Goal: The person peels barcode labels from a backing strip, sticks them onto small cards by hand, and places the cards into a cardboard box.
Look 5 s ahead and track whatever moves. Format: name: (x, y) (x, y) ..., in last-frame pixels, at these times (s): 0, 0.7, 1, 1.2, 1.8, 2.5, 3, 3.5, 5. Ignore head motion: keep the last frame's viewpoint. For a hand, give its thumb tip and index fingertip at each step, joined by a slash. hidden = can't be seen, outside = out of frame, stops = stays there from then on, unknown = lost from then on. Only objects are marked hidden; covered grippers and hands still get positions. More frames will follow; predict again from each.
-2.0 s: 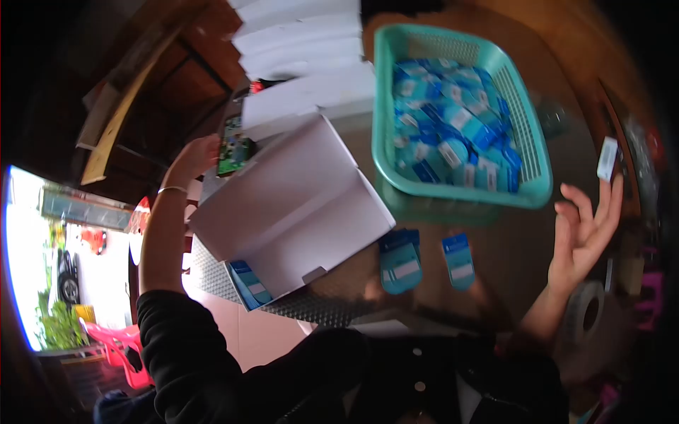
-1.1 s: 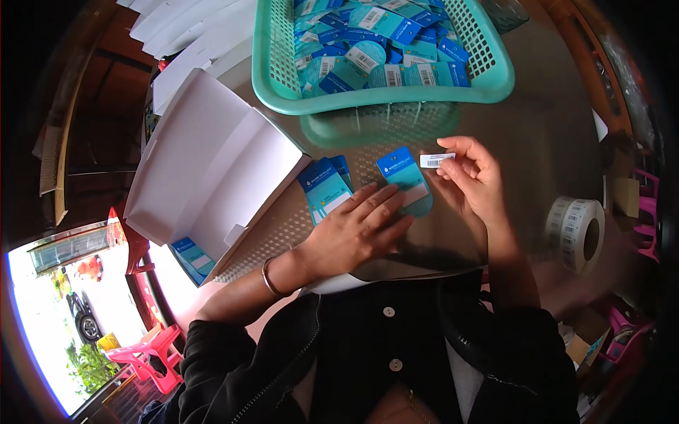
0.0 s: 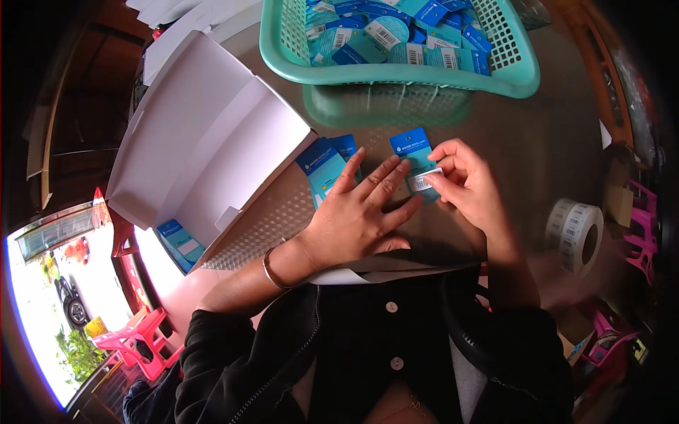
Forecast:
blue and teal hang card: (417, 163) (416, 164) (416, 163) (417, 163) (417, 163) (416, 164) (416, 164) (415, 162) (424, 178)
right hand: (427, 178)/(431, 160) (426, 179)/(434, 166) (425, 179)/(435, 167) (425, 179)/(434, 166) (426, 179)/(435, 168) (424, 179)/(434, 167) (424, 180)/(434, 168) (422, 180)/(434, 165) (431, 188)/(413, 141)

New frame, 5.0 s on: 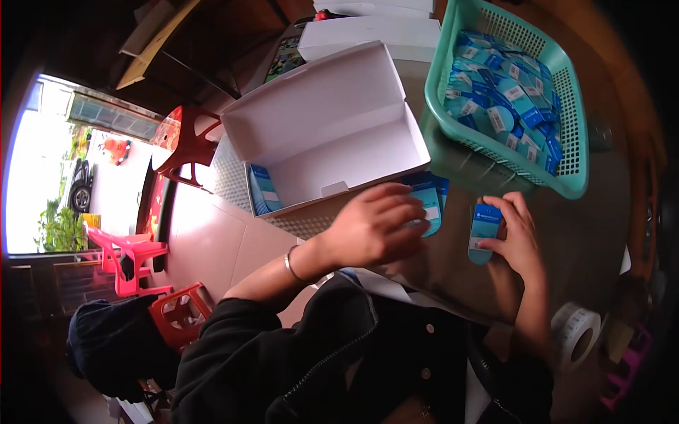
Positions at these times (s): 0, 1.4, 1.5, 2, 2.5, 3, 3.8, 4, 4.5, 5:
blue and teal hang card: hidden (443, 196) (443, 196) (453, 219) (464, 224) (468, 235) (473, 245) (475, 244) (474, 247) (474, 240)
blue and teal hang card: hidden hidden hidden hidden hidden hidden (454, 222) (459, 222) (434, 215) (446, 212)
blue and teal hang card: (425, 206) (423, 202) (425, 200) (423, 201) (438, 205) (446, 208) (443, 215) (441, 213) (436, 206) (430, 200)
left hand: (418, 245)/(426, 226) (406, 248)/(418, 223) (418, 259)/(432, 229) (420, 266)/(434, 245) (427, 267)/(444, 238) (426, 263)/(445, 242) (435, 229)/(472, 203) (443, 235)/(474, 210) (422, 239)/(453, 206) (429, 251)/(450, 220)
right hand: (485, 243)/(489, 203) (506, 188)/(504, 174) (471, 207)/(468, 188) (452, 214)/(447, 185) (464, 227)/(462, 197) (471, 240)/(468, 215) (483, 243)/(484, 225) (490, 239)/(492, 221) (479, 247)/(488, 218) (487, 222)/(486, 217)

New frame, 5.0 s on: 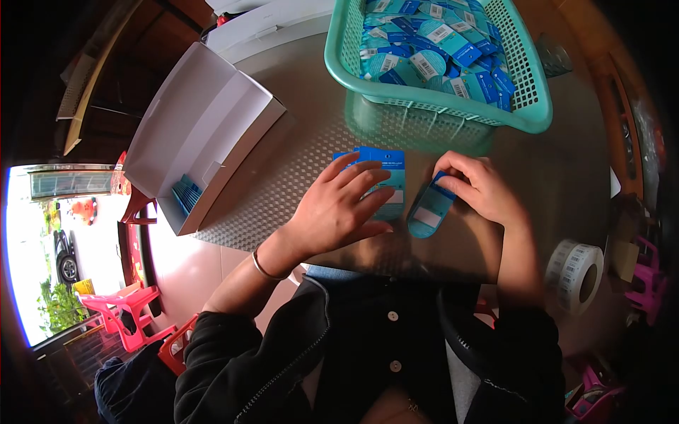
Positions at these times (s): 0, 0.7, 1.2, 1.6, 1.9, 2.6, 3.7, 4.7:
blue and teal hang card: (389, 184) (403, 191) (396, 189) stops
white barcode label: hidden hidden hidden hidden hidden (371, 319) (415, 304) (434, 182)
white label backing strip: hidden hidden hidden (398, 280) (398, 272) (388, 323) (394, 299) (429, 270)
left hand: (382, 232)/(395, 193) (390, 256)/(402, 216) (353, 308)/(361, 294) (356, 303)/(377, 286) (379, 283)/(389, 269) (357, 312)/(363, 310) (402, 290)/(409, 292) (406, 261)/(402, 256)
right hand: (441, 183)/(439, 177) (429, 171)/(426, 157) (432, 162)/(430, 149) (426, 167)/(423, 155) (428, 213)/(423, 201) (440, 329)/(426, 308) (420, 304)/(420, 273) (440, 182)/(437, 177)

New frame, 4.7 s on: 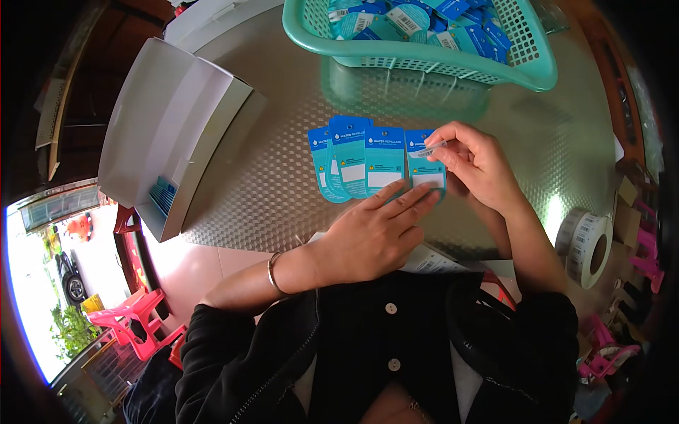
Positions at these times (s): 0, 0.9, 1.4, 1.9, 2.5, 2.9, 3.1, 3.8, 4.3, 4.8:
white barcode label: (429, 151) (437, 165) (435, 179) stops
right hand: (436, 150)/(431, 144) (445, 165)/(441, 158) (438, 178)/(442, 165) (437, 177)/(442, 169) (436, 177)/(442, 168) (435, 178)/(442, 168) (434, 180)/(442, 163) (440, 175)/(450, 143) (436, 174)/(427, 126) (433, 180)/(423, 131)

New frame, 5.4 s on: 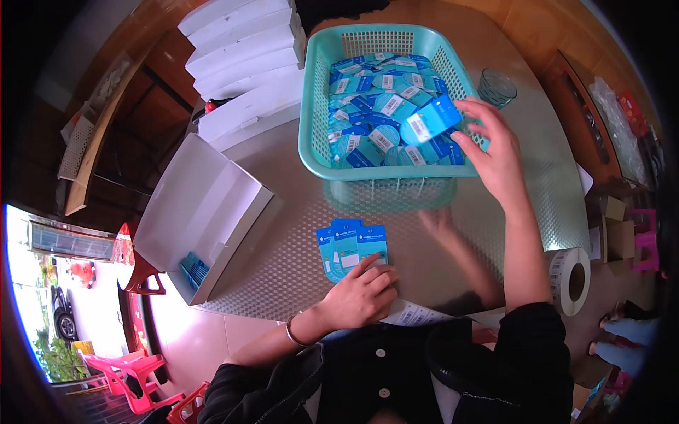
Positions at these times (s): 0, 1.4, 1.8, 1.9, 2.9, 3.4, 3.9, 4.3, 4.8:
blue and teal hang card: (372, 249) (372, 249) (372, 249) (372, 249) (372, 249) (372, 249) (382, 253) (409, 249) (407, 239)
white barcode label: hidden hidden hidden hidden hidden (382, 328) (393, 267) (389, 236) (387, 237)
white label backing strip: (414, 315) (414, 315) (414, 315) (414, 315) (367, 332) (369, 331) (421, 318) stops
left hand: (385, 307)/(388, 294) (385, 304)/(380, 298) (390, 313)/(394, 311) (387, 313)/(389, 310) (375, 318)/(379, 318) (367, 326)/(364, 321) (378, 321)/(373, 314) (401, 311)/(399, 302) (390, 293)/(392, 282)
right hand: (460, 131)/(456, 113) (436, 234)/(439, 232) (437, 239)/(441, 237) (432, 248)/(435, 243) (390, 325)/(381, 318) (392, 330)/(387, 327) (403, 262)/(400, 259) (397, 238)/(394, 235) (397, 230)/(394, 227)

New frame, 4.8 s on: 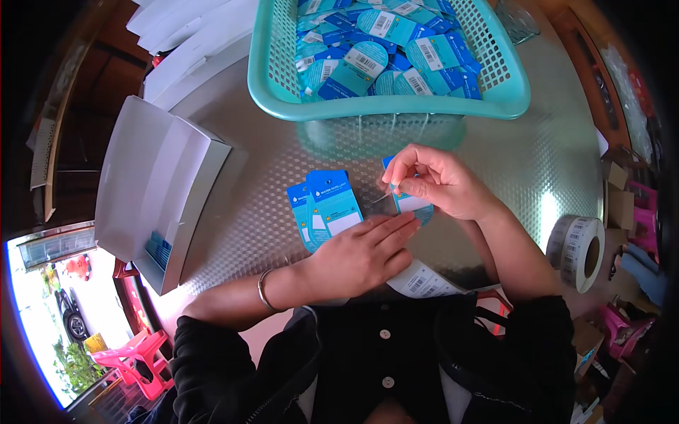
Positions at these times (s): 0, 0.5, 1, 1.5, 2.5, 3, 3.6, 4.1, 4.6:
blue and teal hang card: (408, 193) (399, 183) (396, 182) (396, 182) (395, 181) (395, 180) (397, 179) (402, 182) (404, 184)
white barcode label: (383, 196) (409, 200) (404, 199) (404, 199) (404, 198) (403, 195) (404, 197) stops
right hand: (397, 187)/(393, 181) (414, 199)/(412, 179) (405, 199)/(411, 188) (404, 196)/(413, 188) (405, 195)/(413, 187) (405, 195)/(411, 186) (407, 200)/(408, 176) (417, 185)/(419, 159) (414, 203)/(400, 155)

